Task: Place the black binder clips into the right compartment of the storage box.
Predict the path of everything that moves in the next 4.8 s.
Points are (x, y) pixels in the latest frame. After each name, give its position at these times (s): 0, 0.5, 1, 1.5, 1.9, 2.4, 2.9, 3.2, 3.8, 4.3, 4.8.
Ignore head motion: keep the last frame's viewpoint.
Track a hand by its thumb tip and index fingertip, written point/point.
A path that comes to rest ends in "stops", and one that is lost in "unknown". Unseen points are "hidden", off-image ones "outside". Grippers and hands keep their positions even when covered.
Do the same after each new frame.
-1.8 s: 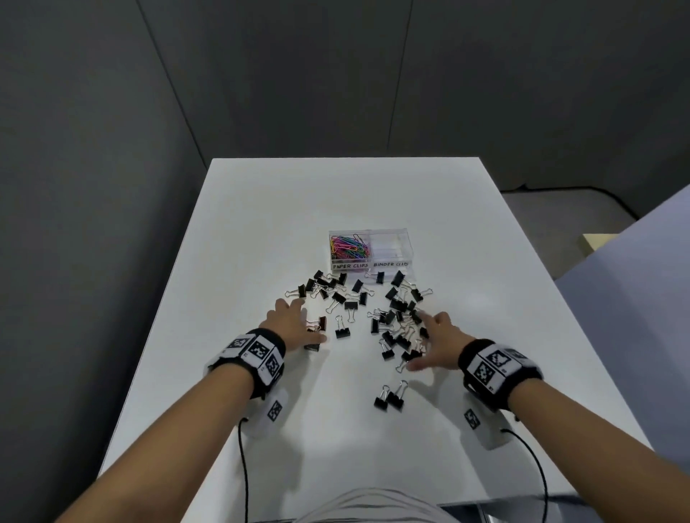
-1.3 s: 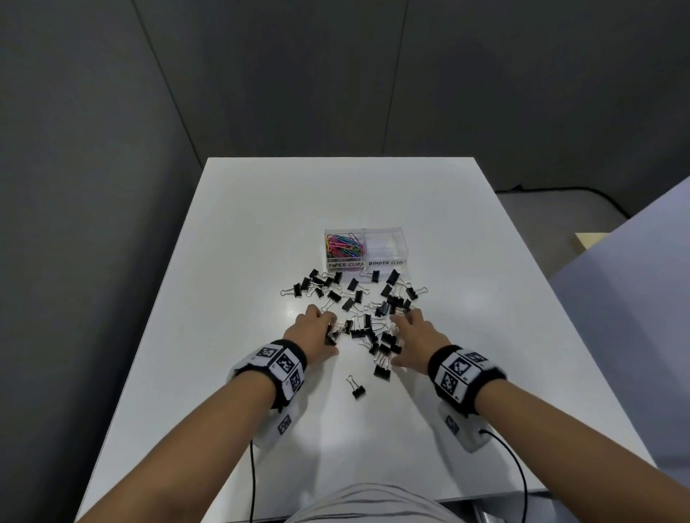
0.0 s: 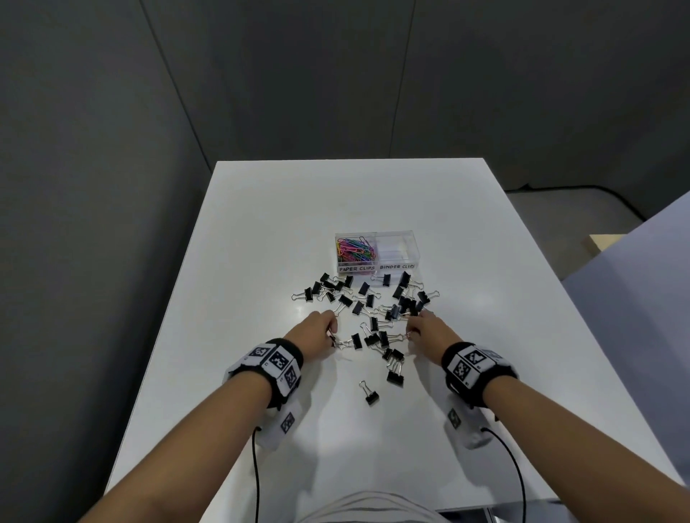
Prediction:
black binder clip: (332, 339) (326, 326) (336, 314) (355, 258) (399, 234) hidden hidden hidden hidden hidden hidden
black binder clip: hidden (387, 336) (402, 325) (401, 240) (405, 257) hidden hidden hidden hidden hidden hidden
left hand: (327, 338)/(333, 335) (334, 329)/(332, 331) (343, 321)/(350, 316) (360, 266)/(369, 258) (398, 235)/(404, 231) (357, 284)/(357, 287) (337, 309)/(339, 293) (343, 315)/(348, 310) (344, 306)/(350, 303) (341, 287)/(333, 293) (338, 332)/(323, 316)
right hand: (411, 331)/(408, 335) (381, 343)/(383, 326) (394, 330)/(393, 322) (398, 243)/(396, 234) (426, 255)/(419, 253) (408, 321)/(417, 281) (404, 319)/(403, 300) (403, 321)/(402, 308) (416, 307)/(414, 304) (396, 315)/(387, 294) (396, 309)/(398, 301)

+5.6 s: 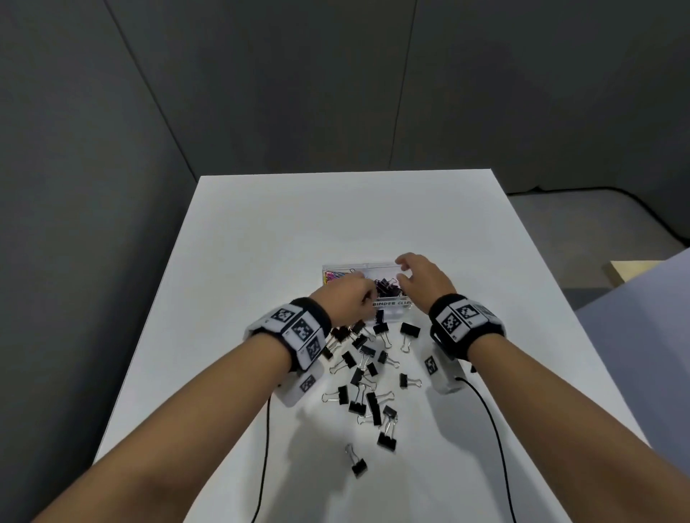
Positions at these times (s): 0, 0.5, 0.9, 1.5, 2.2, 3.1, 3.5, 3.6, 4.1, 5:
left hand: (370, 300)/(369, 302) (397, 277)/(405, 274) (332, 344)/(352, 319) (335, 364)/(335, 317) (343, 362)/(339, 330) (326, 341)/(341, 337) (324, 339)/(326, 328) (319, 349)/(335, 328) (324, 341)/(328, 334) (392, 272)/(401, 271)
right hand: (399, 272)/(397, 261) (426, 341)/(404, 315) (414, 346)/(408, 338) (388, 336)/(372, 312) (381, 335)/(380, 312) (399, 325)/(392, 331) (396, 356)/(387, 348) (398, 355)/(391, 349) (401, 351)/(396, 348) (410, 343)/(403, 333)

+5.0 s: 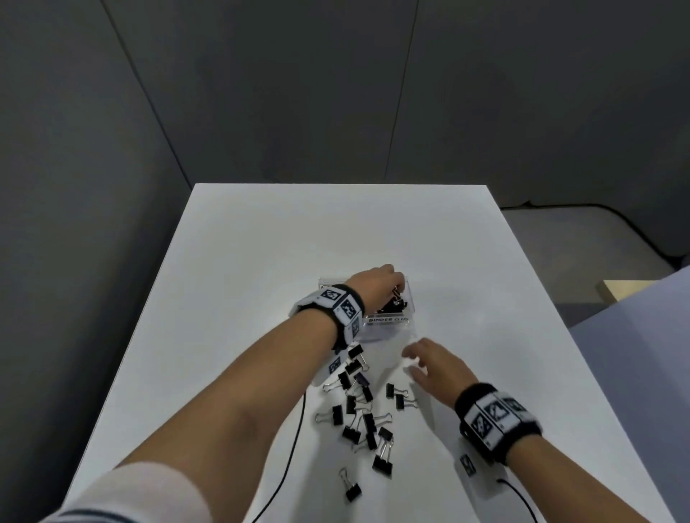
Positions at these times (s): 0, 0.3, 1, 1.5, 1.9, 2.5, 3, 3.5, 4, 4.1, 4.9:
left hand: (389, 288)/(398, 286) (398, 299)/(407, 288) (329, 386)/(350, 357) (325, 379)/(334, 368) (323, 387)/(326, 375) (314, 375)/(323, 371) (351, 389)/(338, 374) (335, 371)/(327, 377) (337, 313)/(329, 323) (343, 309)/(337, 315) (382, 303)/(389, 297)
right hand: (407, 361)/(399, 351) (406, 399)/(397, 363) (402, 391)/(394, 383) (414, 387)/(398, 382) (379, 389)/(367, 366) (380, 390)/(387, 390) (371, 402)/(368, 388) (368, 399)/(366, 387) (402, 290)/(389, 282) (387, 296)/(379, 279) (391, 405)/(389, 378)

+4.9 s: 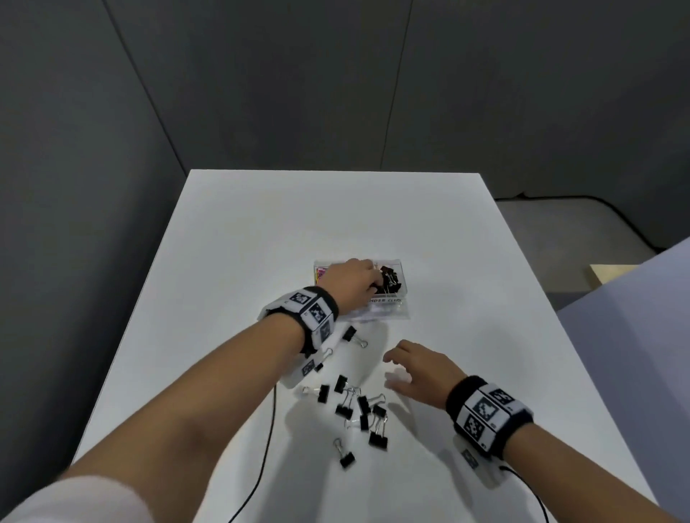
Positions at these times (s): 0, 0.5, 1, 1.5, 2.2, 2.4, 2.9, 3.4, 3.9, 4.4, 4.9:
black binder clip: (377, 441) (374, 420) (369, 389) (374, 388) hidden hidden hidden hidden hidden hidden hidden
black binder clip: (323, 394) (323, 393) (323, 393) (323, 393) (334, 413) (334, 409) (304, 430) (317, 419) hidden hidden hidden
black binder clip: (378, 411) (378, 411) (378, 411) (378, 411) (378, 411) (378, 411) (378, 411) (378, 411) (378, 411) (369, 415) (399, 297)
black binder clip: (341, 384) (339, 387) (336, 399) (336, 386) (337, 391) (337, 391) (337, 391) (337, 391) (337, 391) (336, 380) (325, 345)
black binder clip: (363, 404) (361, 401) (359, 392) (357, 384) (390, 383) (392, 381) (388, 379) (391, 382) hidden hidden hidden
left hand: (376, 283)/(382, 278) (340, 423)/(346, 368) (333, 397)/(339, 361) (335, 399)/(332, 368) (318, 379)/(326, 373) (340, 416)/(339, 388) (333, 413)/(327, 383) (318, 416)/(314, 405) (316, 374)/(320, 371) (334, 384)/(334, 364) (325, 345)/(318, 337)
right hand: (384, 379)/(382, 355) (371, 425)/(359, 387) (373, 393)/(367, 377) (376, 386)/(370, 374) (394, 365)/(392, 360) (405, 361)/(400, 353) (392, 377)/(399, 365) (392, 380)/(396, 375) (380, 407)/(383, 414) (372, 422)/(377, 422) (392, 299)/(387, 296)

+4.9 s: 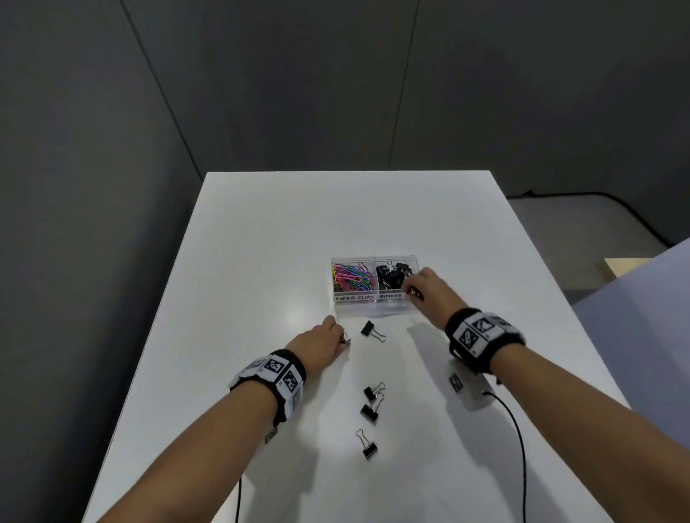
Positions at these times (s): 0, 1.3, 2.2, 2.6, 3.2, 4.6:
black binder clip: (370, 451) (370, 451) (370, 451) (370, 433) (401, 380) (400, 259)
black binder clip: (369, 413) (369, 413) (347, 408) (337, 388) (335, 379) hidden
black binder clip: (370, 394) (370, 394) (334, 373) (332, 369) hidden hidden
left hand: (344, 340)/(336, 333) (399, 317)/(400, 310) (352, 413)/(361, 389) (344, 397)/(348, 372) (339, 383)/(339, 375) (390, 272)/(393, 270)
right hand: (409, 294)/(404, 291) (426, 355)/(423, 353) (387, 370)/(384, 380) (362, 430)/(370, 407) (402, 378)/(405, 376) (401, 255)/(392, 253)

